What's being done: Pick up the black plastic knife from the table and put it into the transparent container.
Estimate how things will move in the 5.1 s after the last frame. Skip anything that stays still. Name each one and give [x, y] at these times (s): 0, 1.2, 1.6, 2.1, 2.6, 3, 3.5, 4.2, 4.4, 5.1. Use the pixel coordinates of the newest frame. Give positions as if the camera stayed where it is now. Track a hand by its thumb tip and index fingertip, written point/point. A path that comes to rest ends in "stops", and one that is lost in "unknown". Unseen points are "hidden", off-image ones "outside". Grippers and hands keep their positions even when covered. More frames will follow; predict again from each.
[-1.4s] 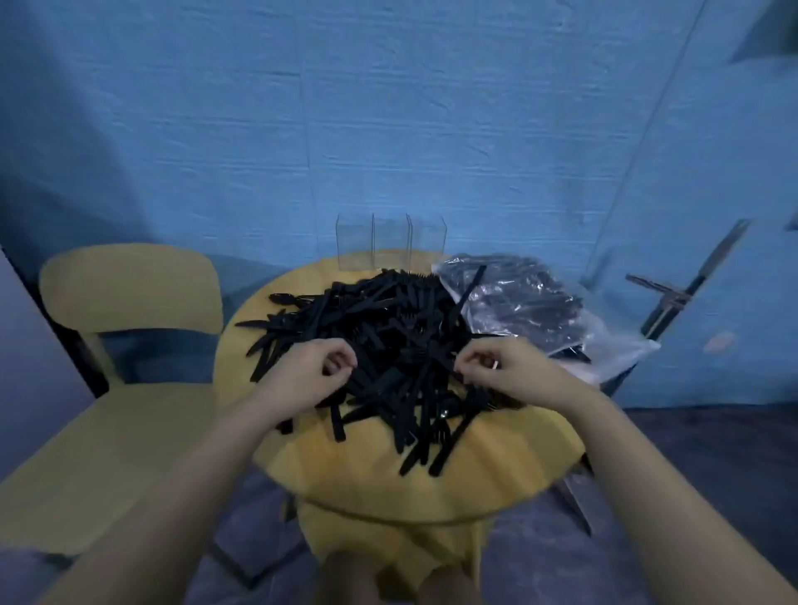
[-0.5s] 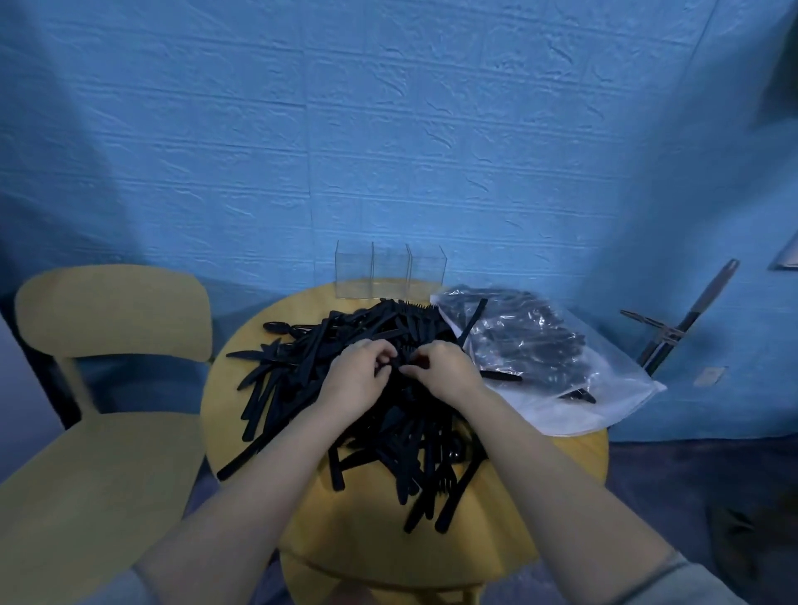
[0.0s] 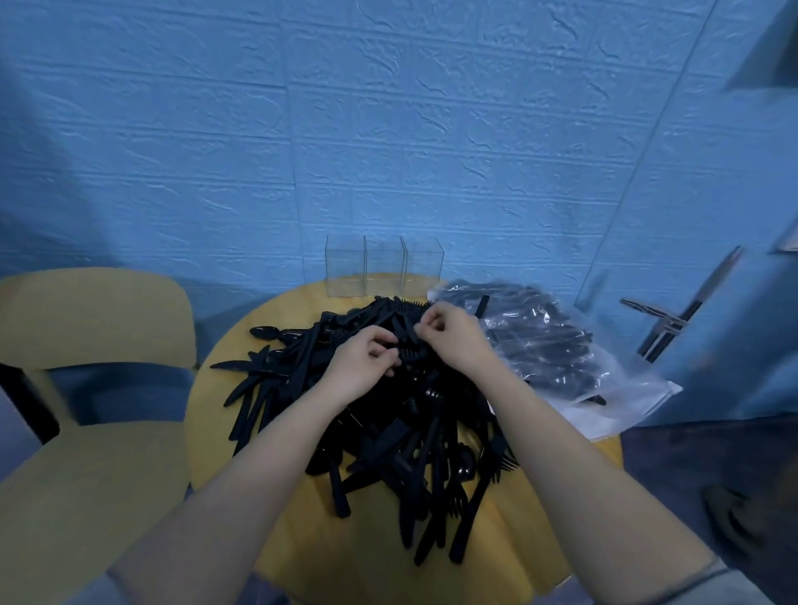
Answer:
black plastic knife: hidden [380, 398] [396, 386] [423, 379] [434, 381] [424, 380] [409, 387] [400, 401] [399, 401] [399, 386]
black plastic spoon: hidden hidden hidden [494, 398] [517, 360] [513, 366] [475, 378] [484, 381] stops
left hand: [396, 347]/[399, 339] [379, 374]/[386, 360] [396, 361]/[395, 346] [429, 372]/[422, 347] [439, 366]/[434, 346] [423, 364]/[427, 349] [410, 368]/[414, 355] [403, 381]/[405, 365] [402, 382]/[405, 366] [403, 369]/[405, 352]
right hand: [416, 324]/[422, 325] [489, 360]/[477, 355] [458, 366]/[458, 355] [467, 394]/[459, 379] [488, 342]/[480, 330] [497, 353]/[505, 361] [456, 346]/[426, 335] [454, 345]/[427, 331] [454, 342]/[434, 336] [451, 337]/[449, 329]

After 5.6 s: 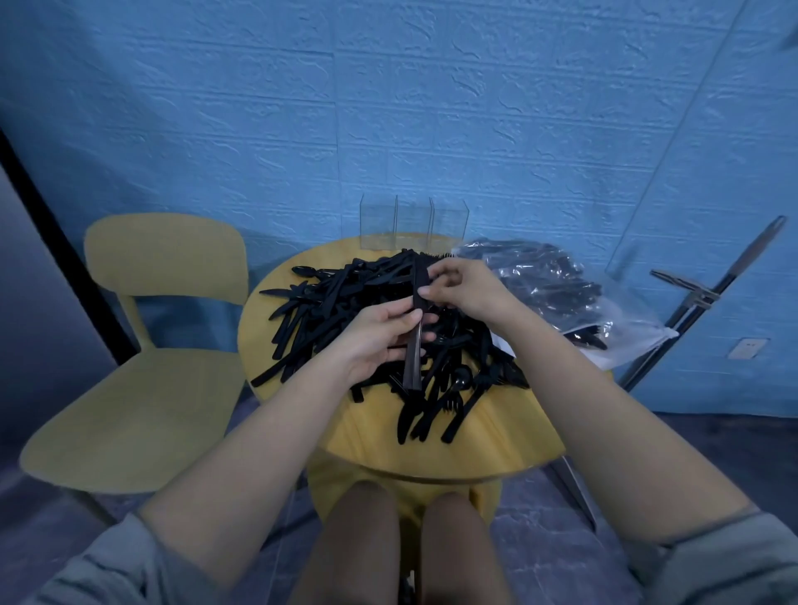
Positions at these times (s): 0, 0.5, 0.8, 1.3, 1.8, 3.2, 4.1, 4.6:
bunch of black plastic knives: [415, 331] [413, 350] [422, 366] [431, 372] [441, 370] [421, 353] [326, 334] [343, 326]
black plastic knife: [468, 405] [468, 405] [468, 405] [468, 403] [518, 411] hidden hidden hidden
black plastic knife: hidden hidden hidden hidden hidden hidden [366, 346] [385, 287]
left hand: [420, 314]/[432, 296] [417, 344]/[423, 327] [428, 357]/[434, 339] [437, 364]/[441, 346] [447, 362]/[447, 344] [426, 342]/[428, 328] [328, 326]/[331, 312] [347, 319]/[350, 300]
right hand: [418, 293]/[423, 282] [493, 363]/[509, 377] [461, 378]/[501, 384] [500, 361]/[521, 387] [502, 355]/[504, 360] [430, 301]/[431, 302] [365, 326]/[376, 322] [384, 257]/[386, 260]

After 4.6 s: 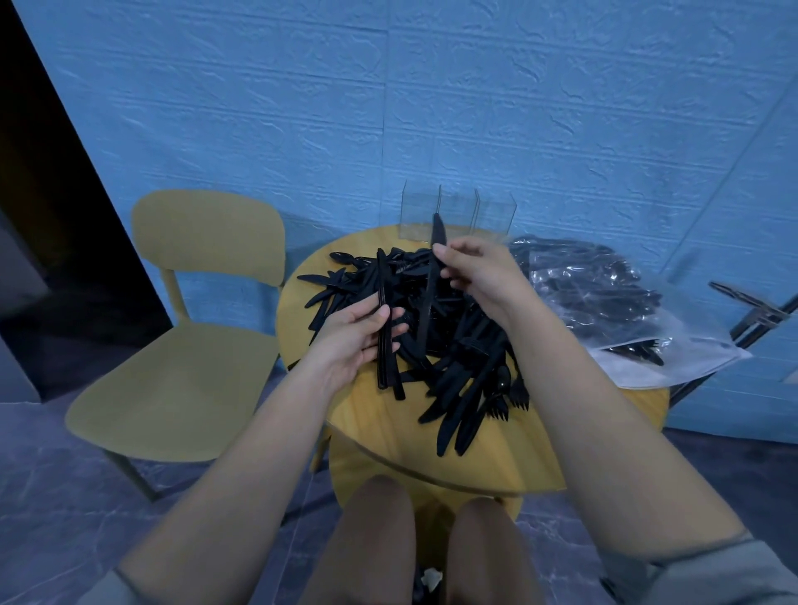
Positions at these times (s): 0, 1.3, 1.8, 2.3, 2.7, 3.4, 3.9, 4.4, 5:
bunch of black plastic knives: [384, 319] [368, 341] [386, 324] [379, 332] [351, 330] [379, 321] [385, 314] [354, 324] [366, 326]
black plastic knife: hidden [425, 328] [406, 324] hidden hidden hidden hidden hidden hidden
black plastic knife: hidden hidden hidden hidden hidden [428, 298] [396, 346] hidden hidden
left hand: [389, 312]/[393, 292] [370, 331]/[367, 314] [392, 319]/[394, 308] [384, 321]/[387, 314] [357, 322]/[356, 312] [387, 315]/[388, 305] [393, 307]/[387, 289] [359, 315]/[356, 306] [367, 315]/[373, 308]
right hand: [433, 251]/[435, 254] [413, 319]/[418, 317] [411, 278]/[418, 280] [380, 282]/[380, 296] [400, 354]/[417, 356] [426, 278]/[430, 288] [385, 281]/[387, 301] [389, 330]/[406, 331] [421, 317]/[428, 329]

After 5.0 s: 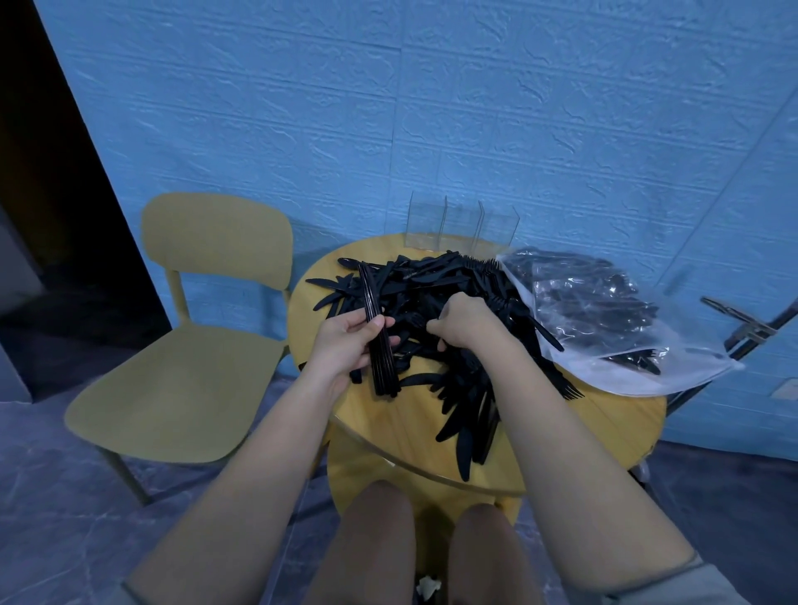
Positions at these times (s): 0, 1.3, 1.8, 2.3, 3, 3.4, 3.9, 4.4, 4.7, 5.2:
bunch of black plastic knives: [378, 329] [328, 314] [339, 319] [393, 272] [476, 234] [460, 247] [452, 170] [439, 172] [428, 204] [423, 205]
left hand: [380, 318]/[385, 312] [336, 307]/[337, 302] [347, 312]/[348, 306] [403, 272]/[407, 264] [481, 231]/[492, 225] [468, 242]/[480, 238] [449, 175]/[451, 165] [436, 183]/[433, 173] [423, 198]/[422, 203] [407, 223]/[409, 220]
right hand: [431, 322]/[437, 334] [400, 304]/[398, 298] [402, 312]/[393, 311] [461, 277]/[449, 278] [497, 183]/[499, 173] [468, 199]/[469, 207] [453, 142]/[459, 148] [431, 151]/[437, 152] [414, 184]/[424, 181] [427, 205]/[431, 202]

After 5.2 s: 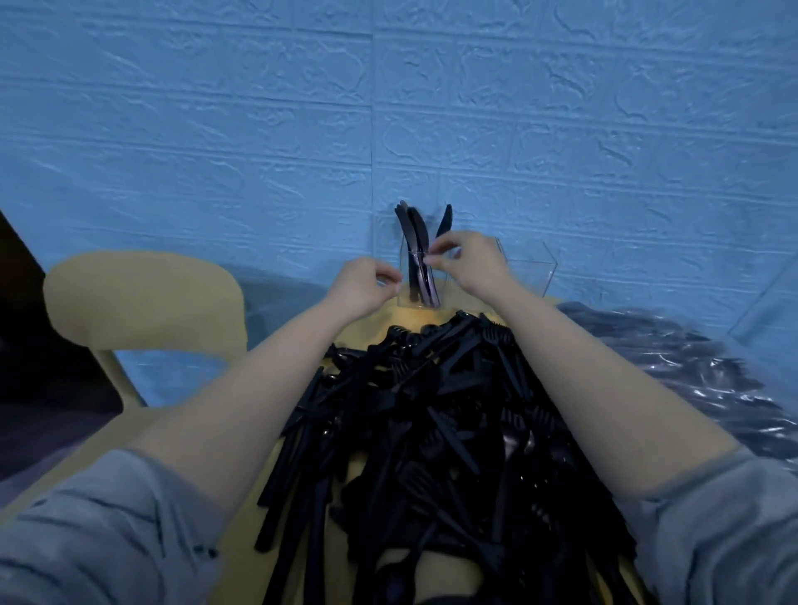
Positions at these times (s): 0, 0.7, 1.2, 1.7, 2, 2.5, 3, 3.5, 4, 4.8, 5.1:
black plastic knife: hidden hidden [342, 352] [366, 417] [330, 438] [221, 497] [244, 506] [241, 487] [230, 464] hidden hidden
bunch of black plastic knives: hidden hidden hidden hidden hidden hidden hidden hidden hidden [235, 456] [210, 458]
left hand: [396, 286]/[399, 279] [373, 387]/[369, 358] [343, 346]/[337, 335] [336, 437]/[341, 424] [309, 447]/[319, 435] [226, 498]/[231, 470] [247, 505]/[251, 484] [245, 487]/[244, 460] [247, 464]/[231, 438] [234, 463]/[252, 433] [209, 468]/[211, 440]
right hand: [425, 258]/[430, 251] [390, 386]/[393, 381] [386, 394]/[383, 391] [405, 407]/[402, 401] [387, 407]/[391, 359] [271, 505]/[313, 487] [338, 509]/[350, 491] [300, 419]/[307, 409] [302, 386]/[311, 378] [247, 419]/[262, 419] [265, 426]/[287, 404]

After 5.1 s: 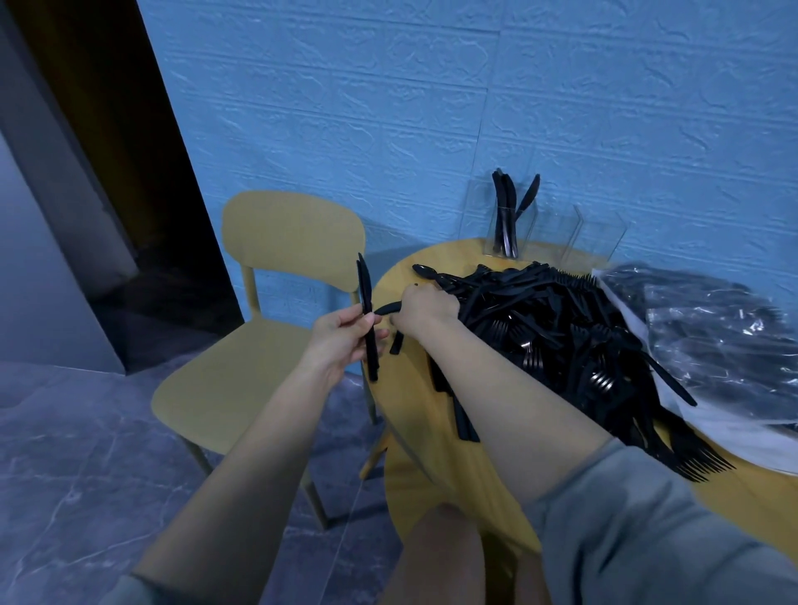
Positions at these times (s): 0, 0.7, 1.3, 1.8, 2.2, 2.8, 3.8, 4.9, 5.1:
bunch of black plastic knives: [368, 318] [379, 329] [401, 330] [381, 322] [375, 319] [401, 297] [409, 334] [433, 316] [432, 323]
black plastic knife: hidden hidden hidden [424, 311] [421, 313] [429, 294] hidden hidden hidden
black plastic knife: hidden hidden hidden hidden hidden hidden hidden [458, 303] [445, 320]
left hand: [372, 319]/[365, 311] [383, 331]/[375, 321] [405, 333]/[407, 322] [387, 328]/[379, 315] [380, 323]/[376, 312] [406, 307]/[404, 290] [420, 337]/[402, 324] [441, 326]/[443, 308] [438, 328]/[443, 307]
right hand: [400, 307]/[410, 299] [426, 339]/[436, 340] [416, 322]/[422, 331] [423, 294]/[422, 293] [422, 304]/[418, 308] [429, 262]/[429, 266] [454, 319]/[448, 309] [459, 267]/[461, 263] [441, 280]/[446, 282]

